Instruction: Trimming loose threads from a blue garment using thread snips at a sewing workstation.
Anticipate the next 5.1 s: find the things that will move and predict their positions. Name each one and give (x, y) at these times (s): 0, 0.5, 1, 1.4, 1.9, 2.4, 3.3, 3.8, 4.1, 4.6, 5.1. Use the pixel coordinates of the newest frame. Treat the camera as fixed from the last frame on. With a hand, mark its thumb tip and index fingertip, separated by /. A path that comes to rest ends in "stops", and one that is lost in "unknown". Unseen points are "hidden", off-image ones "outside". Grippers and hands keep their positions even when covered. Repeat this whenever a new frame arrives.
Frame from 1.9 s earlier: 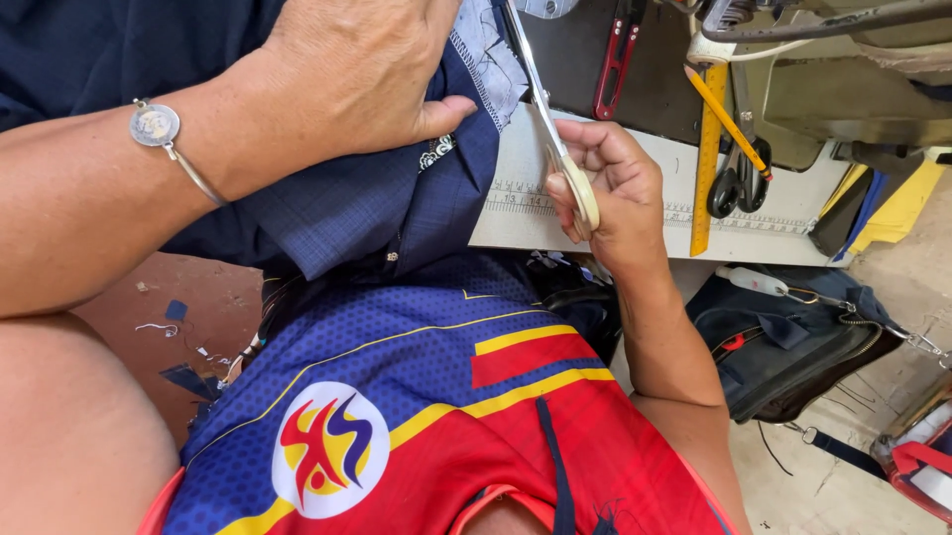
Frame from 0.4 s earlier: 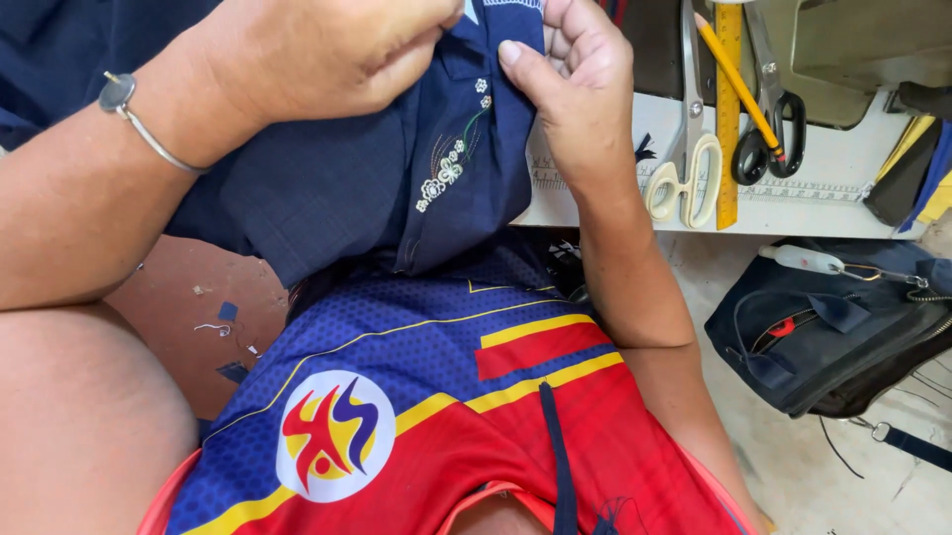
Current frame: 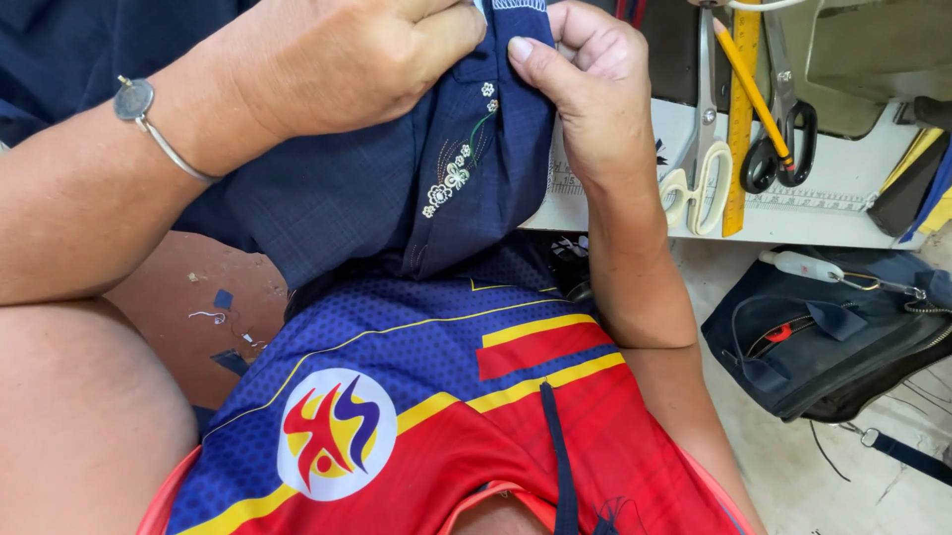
navy blue garment: (364, 171) (364, 177) (363, 172) (356, 176) (353, 180) (352, 180) (355, 184) (358, 182) (353, 172) (354, 154) (351, 155)
left hand: (451, 27)/(430, 44) (472, 48)/(445, 68) (470, 44)/(436, 72) (468, 48)/(433, 76) (472, 52)/(432, 86) (470, 53)/(431, 82) (482, 67)/(439, 92) (481, 79)/(451, 94) unknown
right hand: (509, 47)/(516, 51) (496, 58)/(511, 48) (504, 57)/(515, 40) (512, 64)/(506, 63) (522, 83)/(506, 96) (511, 63)/(529, 67) (514, 60)/(507, 55) (519, 59)/(515, 46) (511, 54)/(504, 41) (508, 52)/(500, 55) (490, 49)/(498, 57)

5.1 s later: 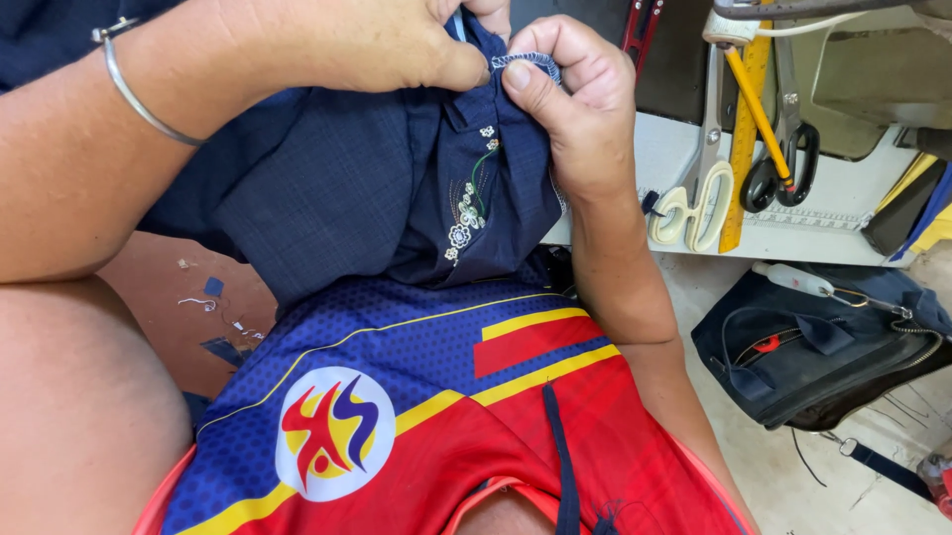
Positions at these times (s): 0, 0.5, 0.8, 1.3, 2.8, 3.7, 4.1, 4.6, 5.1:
navy blue garment: (357, 163) (356, 163) (362, 162) (418, 184) (418, 178) stops
red thread snips: (641, 33) (641, 33) (641, 33) (641, 33) (641, 33) (641, 33) (650, 34) (659, 35) (584, 110)
left hand: (475, 78)/(488, 65) (490, 53)/(483, 55) (493, 50)/(484, 46) (575, 79)/(552, 85) (542, 74)/(535, 79) (542, 88)/(543, 90) (551, 81)/(557, 74) (545, 75)/(548, 74) (547, 79)/(552, 81)
right hand: (505, 64)/(512, 70) (497, 126)/(538, 75) (547, 160)/(513, 142) (646, 129)/(610, 139) (525, 146)/(582, 128) (583, 76)/(573, 86) (636, 62)/(617, 56) (661, 55)/(664, 77) (593, 149)/(582, 127)

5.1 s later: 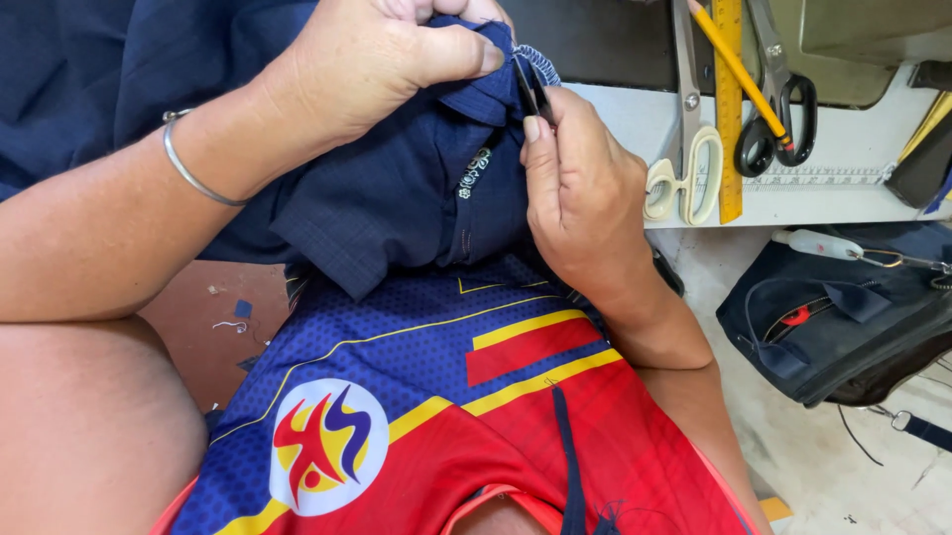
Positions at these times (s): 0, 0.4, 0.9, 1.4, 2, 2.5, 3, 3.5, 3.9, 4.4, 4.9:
navy blue garment: (372, 171) (372, 171) (370, 172) (380, 176) (380, 173) (380, 180) (381, 181) (384, 196) (385, 198) (384, 182) (378, 190)
red thread snips: (533, 89) (529, 89) (522, 84) (589, 113) (597, 83) (605, 108) (607, 112) (572, 92) (554, 83) (608, 35) (633, 40)
left hand: (491, 63)/(496, 64) (490, 69)/(505, 69) (490, 72)/(509, 70) (491, 82)/(490, 86) (488, 50)/(477, 63) (486, 93)/(486, 96) (503, 103)/(514, 90) (502, 97)/(496, 119) (489, 100)/(535, 72) (486, 84)/(492, 86) (500, 106)/(512, 106)
right hand: (541, 127)/(531, 107) (537, 125)/(530, 97) (518, 110)/(529, 102) (530, 85)/(547, 37) (552, 57)/(556, 74) (538, 89)/(550, 95) (551, 83)/(556, 81) (511, 97)/(517, 93) (505, 116)/(483, 96) (559, 47)/(575, 14) (536, 107)/(514, 82)

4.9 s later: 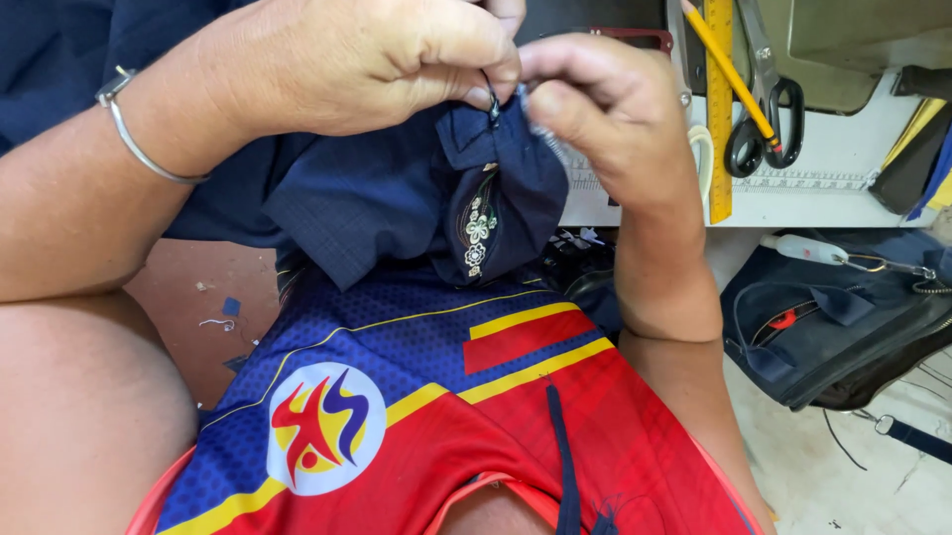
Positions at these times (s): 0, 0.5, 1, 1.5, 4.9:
navy blue garment: (372, 175) (350, 194) (353, 226) (347, 242) (332, 155)
left hand: (494, 95)/(507, 96) (471, 114)/(480, 114) (382, 121)/(334, 169) (352, 150)/(317, 165) (133, 107)/(104, 80)
right hand: (530, 96)/(509, 74) (470, 138)/(468, 116) (401, 145)/(411, 128) (382, 147)/(415, 144) (473, 80)/(472, 21)

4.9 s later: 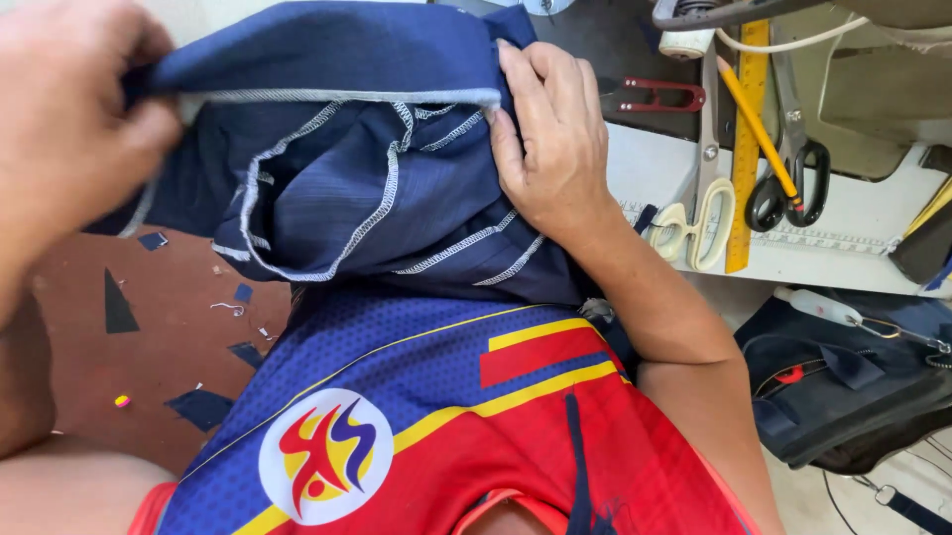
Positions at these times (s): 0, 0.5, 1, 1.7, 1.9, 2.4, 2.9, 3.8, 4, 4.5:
navy blue garment: (357, 156) (300, 131) (355, 175) (372, 182) (372, 179) (376, 176) (374, 175) (326, 100) (323, 95) (321, 84)
right hand: (498, 101)/(503, 47) (496, 94)/(503, 32) (504, 99)/(504, 53) (535, 74)/(515, 59) (541, 62)/(526, 53) (545, 56)/(531, 33) (527, 60)/(528, 66) (549, 64)/(542, 64) (568, 35)/(586, 58) (555, 23)/(584, 62)

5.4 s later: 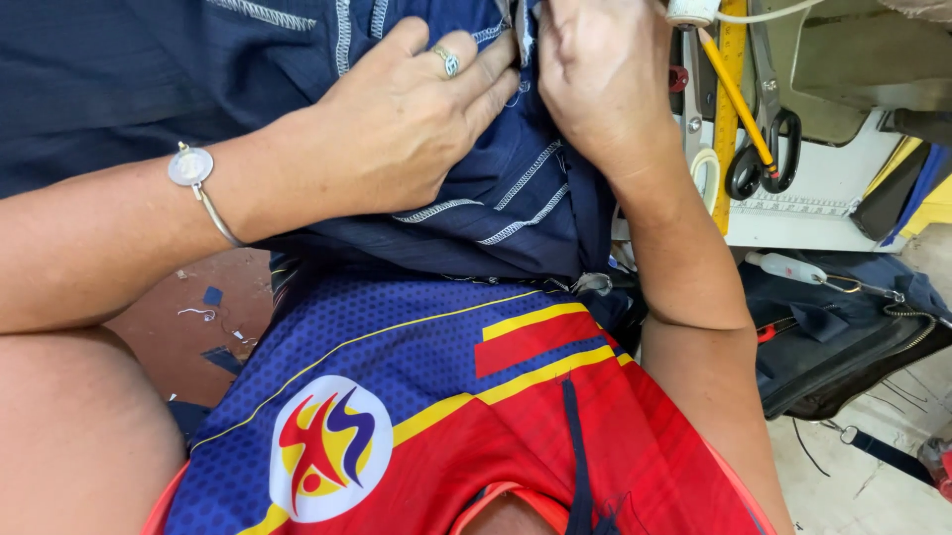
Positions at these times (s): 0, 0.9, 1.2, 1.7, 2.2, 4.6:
navy blue garment: (286, 89) (293, 99) (374, 223) (380, 177) (369, 175) (438, 173)
left hand: (460, 131)/(514, 66) (472, 143)/(517, 69) (532, 100)/(523, 78) (488, 51)/(499, 31) (479, 65)/(504, 40) (340, 43)/(328, 102)
right hand: (561, 6)/(557, 15) (518, 18)/(514, 12) (529, 25)/(542, 26) (533, 2)/(539, 14) outside/(550, 14) (562, 80)/(564, 75)

